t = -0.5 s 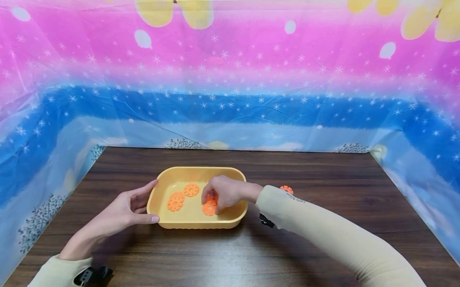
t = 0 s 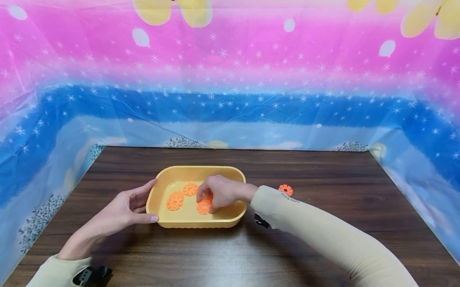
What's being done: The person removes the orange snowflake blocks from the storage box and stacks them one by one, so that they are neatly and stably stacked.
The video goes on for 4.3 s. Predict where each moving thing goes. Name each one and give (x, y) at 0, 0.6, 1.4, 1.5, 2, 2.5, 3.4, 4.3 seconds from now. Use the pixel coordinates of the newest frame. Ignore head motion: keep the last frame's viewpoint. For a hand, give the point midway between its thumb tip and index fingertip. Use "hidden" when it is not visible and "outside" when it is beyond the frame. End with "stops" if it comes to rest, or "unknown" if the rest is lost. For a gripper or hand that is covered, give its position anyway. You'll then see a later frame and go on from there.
orange snowflake block: (204, 207) (203, 207) (203, 207) (203, 206) (202, 207) (202, 207) (200, 201) (212, 192)
right hand: (202, 204) (202, 203) (203, 203) (203, 203) (201, 204) (200, 203) (199, 196) (210, 189)

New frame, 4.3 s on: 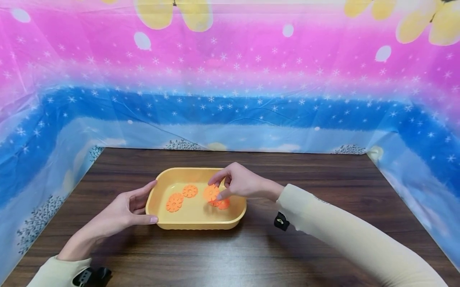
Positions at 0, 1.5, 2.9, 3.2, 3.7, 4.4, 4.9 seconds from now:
orange snowflake block: (211, 194) (256, 186) (281, 189) (284, 189) stops
right hand: (210, 190) (252, 185) (276, 186) (279, 187) stops

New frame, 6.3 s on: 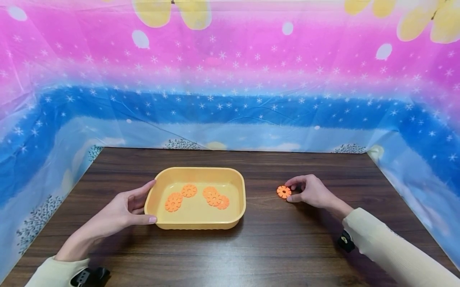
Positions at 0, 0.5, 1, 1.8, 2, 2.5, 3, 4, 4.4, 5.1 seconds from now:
right hand: (280, 190) (279, 188) (274, 187) (268, 185) (265, 184) (256, 182) (244, 182) (214, 191) (209, 194) (210, 197)

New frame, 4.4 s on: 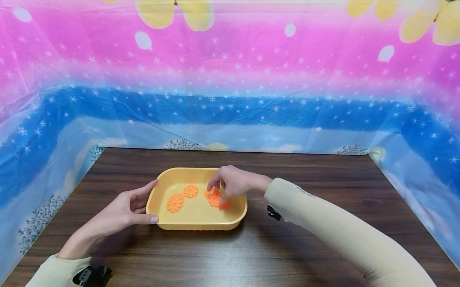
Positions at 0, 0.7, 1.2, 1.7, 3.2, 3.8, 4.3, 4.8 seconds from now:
orange snowflake block: (216, 200) (215, 200) (207, 204) (206, 204) (207, 206) (208, 205) (207, 203) (206, 199)
right hand: (211, 194) (212, 197) (205, 201) (205, 202) (205, 203) (206, 203) (205, 201) (205, 196)

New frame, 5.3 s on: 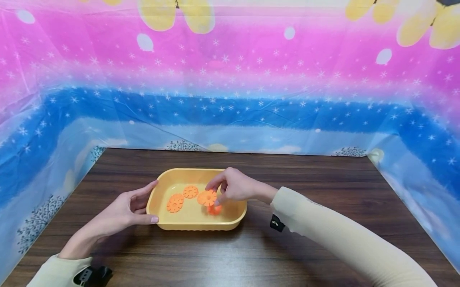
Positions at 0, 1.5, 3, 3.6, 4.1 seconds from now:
orange snowflake block: (208, 198) (242, 191) (285, 196) (293, 197) (287, 194)
right hand: (207, 195) (239, 189) (280, 195) (287, 195) (282, 192)

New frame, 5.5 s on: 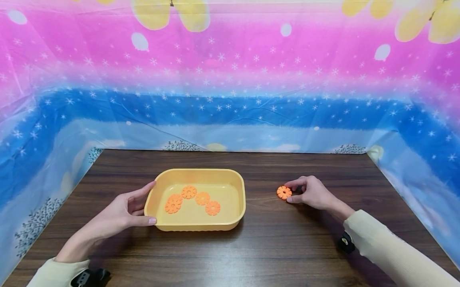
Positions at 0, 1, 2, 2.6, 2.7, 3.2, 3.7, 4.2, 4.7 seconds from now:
right hand: (280, 190) (261, 185) (210, 201) (210, 205) stops

